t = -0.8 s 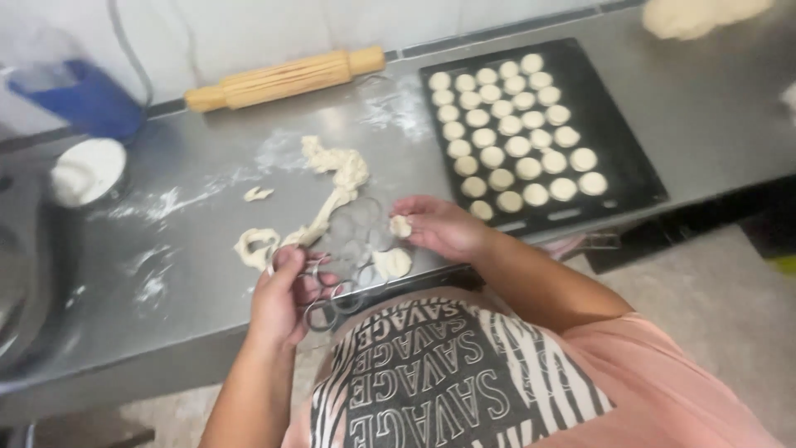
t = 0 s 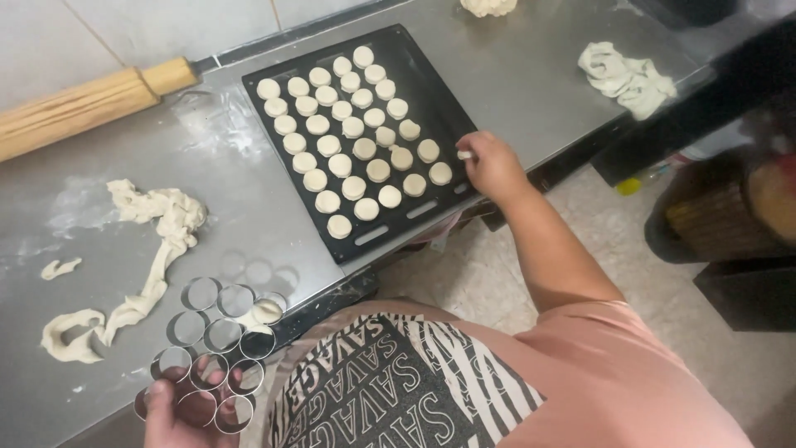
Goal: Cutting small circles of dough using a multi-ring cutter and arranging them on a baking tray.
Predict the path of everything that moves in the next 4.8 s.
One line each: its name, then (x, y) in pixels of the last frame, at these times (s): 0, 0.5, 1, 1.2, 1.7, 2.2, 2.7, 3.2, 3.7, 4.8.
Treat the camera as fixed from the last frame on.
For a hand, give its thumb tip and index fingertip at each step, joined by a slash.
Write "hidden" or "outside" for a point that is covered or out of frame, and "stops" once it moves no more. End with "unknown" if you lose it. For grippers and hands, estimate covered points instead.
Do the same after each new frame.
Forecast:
metal multi-ring cutter: (214, 352) (216, 326) (258, 308) (258, 308) (263, 307) (249, 313) (242, 320) (242, 318) (256, 312) (196, 297)
small dough circle: (465, 154) (461, 169) stops
small dough circle: (266, 311) (277, 286) (306, 274) (307, 270) (313, 272) (460, 140) (450, 152) stops
tiny triangular dough scrap: (250, 322) (261, 293) (298, 280) (299, 279) (302, 279) (284, 281) (275, 287) (276, 286) (284, 282) hidden
left hand: (161, 377)/(180, 375) (168, 352)/(189, 343) (214, 346)/(228, 332) (217, 342)/(221, 329) (221, 340)/(227, 334) (205, 340)/(224, 332) (199, 352)/(216, 341) (198, 350)/(219, 340) (212, 339)/(218, 344) (236, 345)/(230, 347)
right hand: (474, 158)/(460, 147) (463, 171)/(456, 150) (309, 283)/(288, 267) (303, 281)/(289, 263) (306, 270)/(289, 272) (457, 143)/(456, 123) (462, 133)/(461, 123) (452, 142)/(457, 132) (459, 163)/(467, 154) (250, 313)/(222, 258)

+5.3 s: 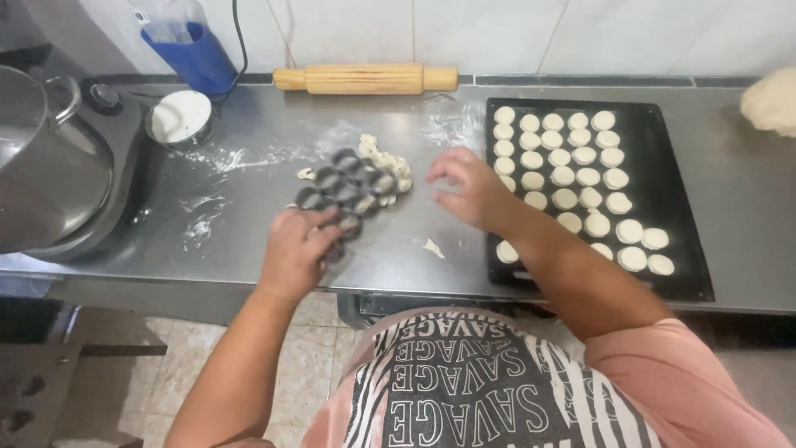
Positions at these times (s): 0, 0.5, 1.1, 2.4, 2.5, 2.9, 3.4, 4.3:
metal multi-ring cutter: (341, 199) (221, 215) stops
long strip of leftover dough: (388, 178) (388, 178) (348, 173) (288, 201) (294, 189) (293, 181) (315, 214) (368, 241)
tiny triangular dough scrap: (433, 248) (404, 182) hidden hidden hidden hidden hidden hidden
left hand: (335, 233)/(340, 231) (238, 240)/(238, 228) (266, 241)/(245, 228) (265, 235)/(246, 227) (264, 236)/(245, 227) (261, 233)/(241, 223) (265, 235)/(245, 227) (377, 282)/(356, 229)
right hand: (432, 198)/(432, 181) (409, 187)/(403, 181) (372, 166)/(372, 135) (275, 218)/(293, 201) (278, 186)/(299, 174) (285, 189)/(304, 164) (334, 260)/(322, 204) (391, 303)/(370, 253)

